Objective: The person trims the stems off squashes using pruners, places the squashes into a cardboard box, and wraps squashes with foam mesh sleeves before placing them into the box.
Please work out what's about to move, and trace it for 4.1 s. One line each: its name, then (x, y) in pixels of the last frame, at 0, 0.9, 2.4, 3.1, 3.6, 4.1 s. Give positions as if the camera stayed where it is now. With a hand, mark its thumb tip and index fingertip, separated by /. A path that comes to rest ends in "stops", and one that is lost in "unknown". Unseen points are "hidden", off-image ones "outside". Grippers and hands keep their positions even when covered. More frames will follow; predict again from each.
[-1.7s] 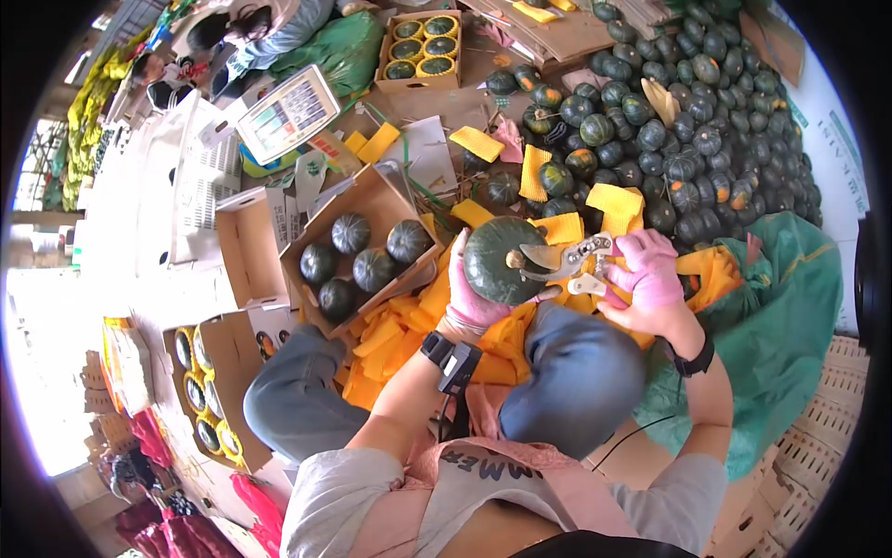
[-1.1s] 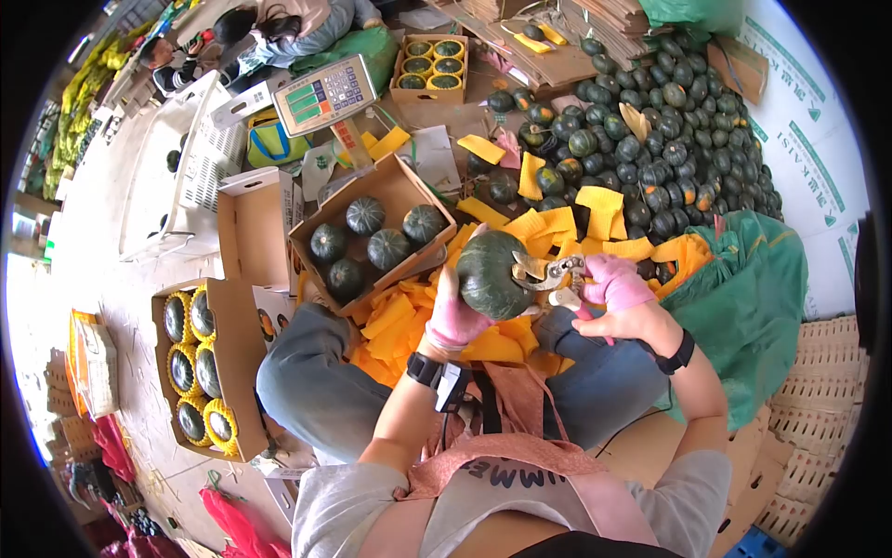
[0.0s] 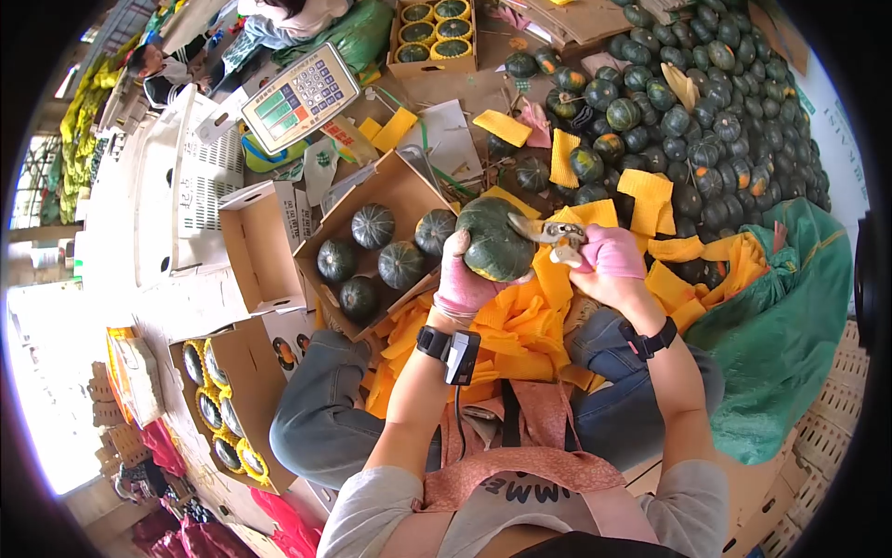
metal pruning shears: (556, 234) (627, 176) (638, 196) stops
green squash with yellow patch: (495, 239) (412, 192) (415, 204) stops
yellow foam mesh sleeve: hidden hidden (367, 436) (394, 454) (413, 482) (369, 329)
left hand: (456, 227)/(501, 208) (428, 195)/(401, 170) (416, 401)/(406, 395) (438, 410)/(441, 392) (427, 455)/(447, 443) (395, 295)/(396, 301)
right hand: (577, 258)/(594, 257) (610, 178)/(615, 205) (437, 381)/(428, 368) (461, 396)/(454, 358) (474, 427)/(451, 395) (429, 277)/(423, 271)

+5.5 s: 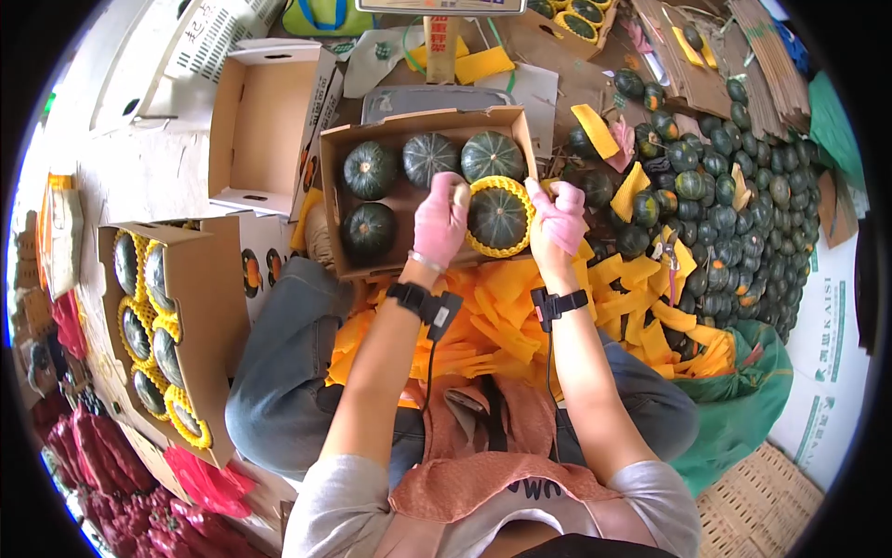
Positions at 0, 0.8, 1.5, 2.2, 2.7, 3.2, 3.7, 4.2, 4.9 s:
dark green squash: (498, 218) (499, 215) (442, 221) stops
yellow foam mesh sleeve: (498, 218) (497, 216) (442, 221) stops
yellow foam mesh sleeve: hidden hidden hidden (524, 375) (503, 381) (518, 365) (523, 407) (530, 420) (513, 292)
left hand: (474, 192)/(464, 183) (481, 252)/(484, 184) (421, 235)/(422, 199) (526, 383)/(525, 377) (505, 419)/(497, 409) (513, 404)/(509, 383) (494, 416)/(514, 397) (520, 416)/(521, 413) (494, 276)/(496, 274)
right hand: (521, 196)/(533, 191) (518, 216)/(531, 193) (578, 249)/(580, 232) (512, 395)/(527, 380) (516, 383)/(535, 393) (523, 384)/(535, 389) (550, 390)/(560, 375) (529, 423)/(554, 418) (574, 265)/(566, 262)

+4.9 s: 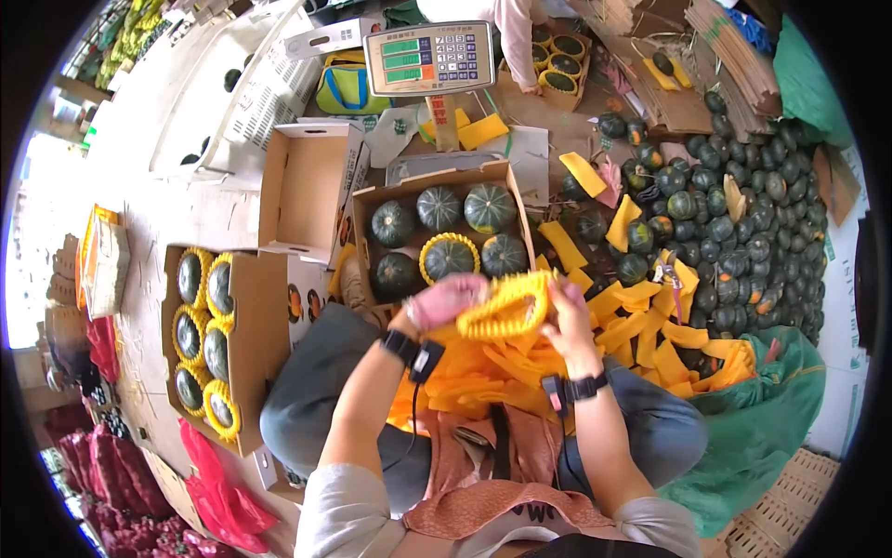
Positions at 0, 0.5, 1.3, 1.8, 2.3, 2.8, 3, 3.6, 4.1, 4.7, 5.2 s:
green squash with yellow patch: (489, 208) (489, 208) (450, 257) (446, 255) (450, 251) (466, 237) (481, 208) stops
dark green squash: (438, 208) (438, 208) (438, 208) (438, 208) (438, 208) (438, 208) (438, 208) (431, 210) (475, 247) (475, 264) (475, 264)
yellow foam mesh sleeve: (505, 307) (485, 209) (451, 258) (446, 253) (451, 251) (464, 237) (478, 208) (474, 200) (482, 205) stops
yellow foam mesh sleeve: hidden hidden hidden hidden hidden hidden hidden hidden hidden (537, 359) (506, 351)
left hand: (487, 294)/(492, 297) (486, 185)/(484, 183) (416, 234)/(420, 238) (455, 275)/(440, 234) (456, 287)/(434, 223) (468, 292)/(438, 208) (447, 211)/(441, 189) (440, 232)/(424, 189) (476, 269)/(484, 224) (540, 358)/(540, 353) (493, 373)/(499, 364)
right hand: (552, 278)/(546, 277) (501, 204)/(500, 214) (471, 221)/(477, 233) (474, 246)/(470, 233) (485, 260)/(466, 224) (463, 253)/(492, 203) (465, 220)/(489, 173) (465, 225)/(478, 176) (557, 275)/(571, 287) (539, 393)/(548, 373) (532, 367)/(530, 361)

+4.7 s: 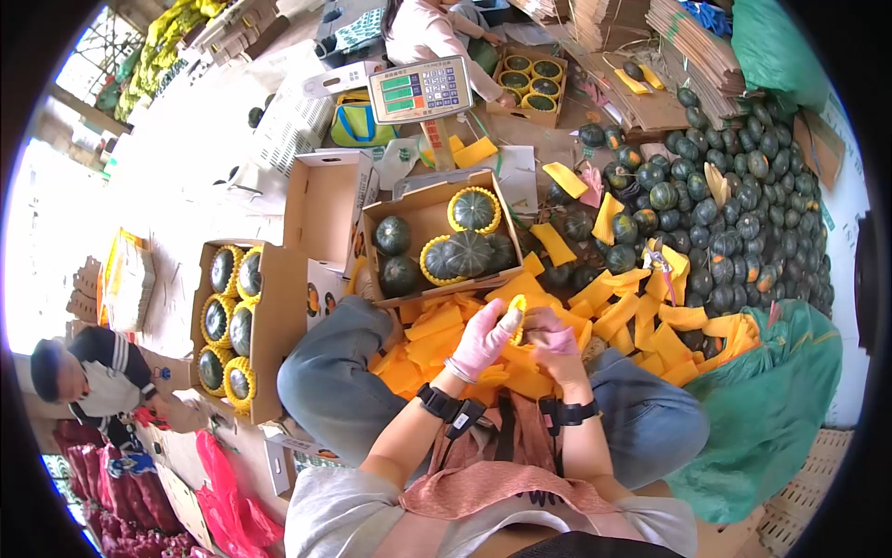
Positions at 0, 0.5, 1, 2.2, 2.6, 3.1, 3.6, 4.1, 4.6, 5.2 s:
dark green squash: (468, 254) (468, 254) (468, 254) (468, 254) (436, 251) (445, 257) (439, 251) (442, 252) (444, 252) (415, 205)
yellow foam mesh sleeve: (517, 318) (490, 312) (518, 359) (466, 262) (439, 263) (448, 259) (442, 252) (444, 255) (445, 255) (413, 207)
left hand: (518, 314)/(521, 315) (478, 331)/(484, 324) (508, 359)/(500, 355) (456, 240)/(454, 240) (419, 250)/(419, 245) (416, 248)/(417, 252) (437, 264)/(427, 233) (439, 269)/(426, 234) (441, 271)/(425, 235) (410, 244)/(393, 215)
right hand: (521, 349)/(529, 331) (518, 333)/(513, 324) (513, 357)/(514, 332) (484, 245)/(476, 242) (446, 246)/(452, 244) (453, 225)/(454, 228) (445, 249)/(454, 233) (468, 250)/(447, 240) (475, 251)/(449, 241) (401, 219)/(420, 178)

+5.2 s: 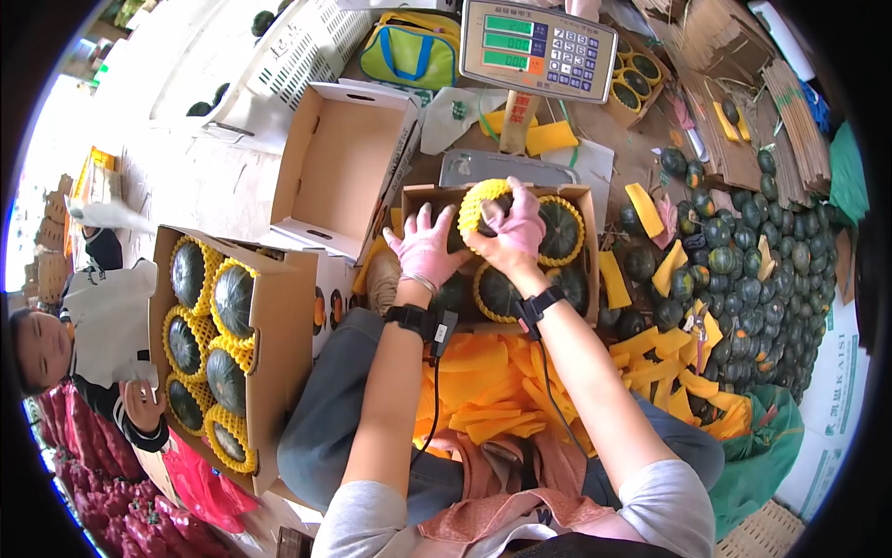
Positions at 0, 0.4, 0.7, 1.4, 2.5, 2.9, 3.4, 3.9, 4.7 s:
dark green squash: (438, 233) (443, 230) (451, 229) (541, 279) (541, 279) (541, 279) (541, 279) (522, 290) (514, 296)
yellow foam mesh sleeve: hidden hidden hidden (621, 403) (588, 488) (581, 488) (584, 413) (523, 308) (517, 298)
left hand: (464, 255)/(448, 207) (463, 254)/(442, 205) (463, 262)/(448, 201) (604, 433)/(587, 409) (577, 468)/(578, 455) (567, 480)/(564, 470) (560, 389)/(562, 389) (501, 274)/(499, 270) (494, 274)/(483, 252)
right hand: (467, 227)/(510, 177) (474, 243)/(499, 201) (549, 217)/(555, 207) (608, 394)/(606, 383) (584, 449)/(605, 410) (572, 448)/(590, 415) (626, 362)/(611, 349) (534, 298)/(529, 298) (533, 280)/(545, 269)

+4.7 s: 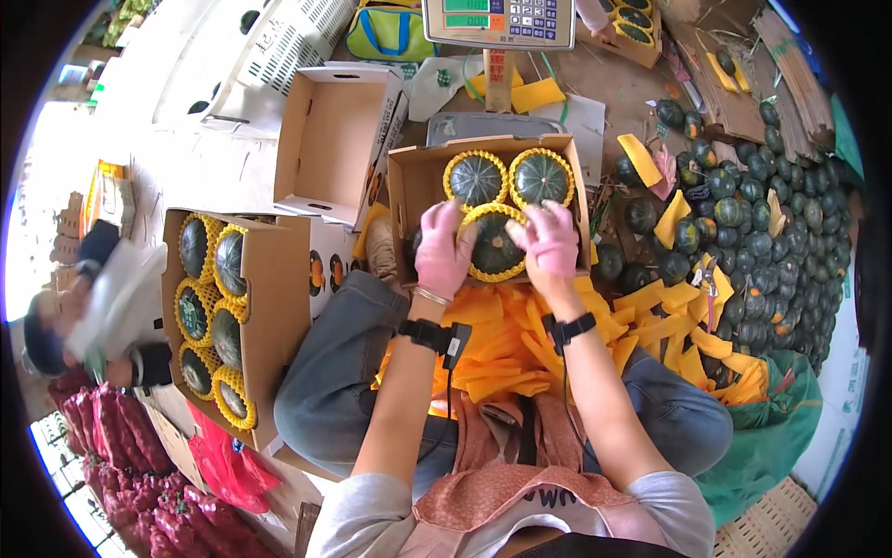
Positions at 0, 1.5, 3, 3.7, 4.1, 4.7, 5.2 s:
dark green squash: (493, 241) (495, 242) (417, 183) (425, 193) stops
yellow foam mesh sleeve: (493, 241) (494, 241) (412, 184) (424, 193) stops
yellow foam mesh sleeve: hidden hidden hidden hidden (579, 321) (593, 350) (584, 353)
left hand: (473, 221)/(460, 201) (466, 228)/(472, 219) (391, 220)/(389, 215) (494, 234)/(487, 214) (555, 316)/(538, 296) (601, 348)/(585, 349) (573, 367)/(574, 351)
right hand: (514, 226)/(527, 215) (524, 238)/(525, 241) (404, 212)/(422, 156) (626, 295)/(631, 276) (585, 327)/(600, 323) (576, 367)/(590, 352) (584, 361)/(593, 360)

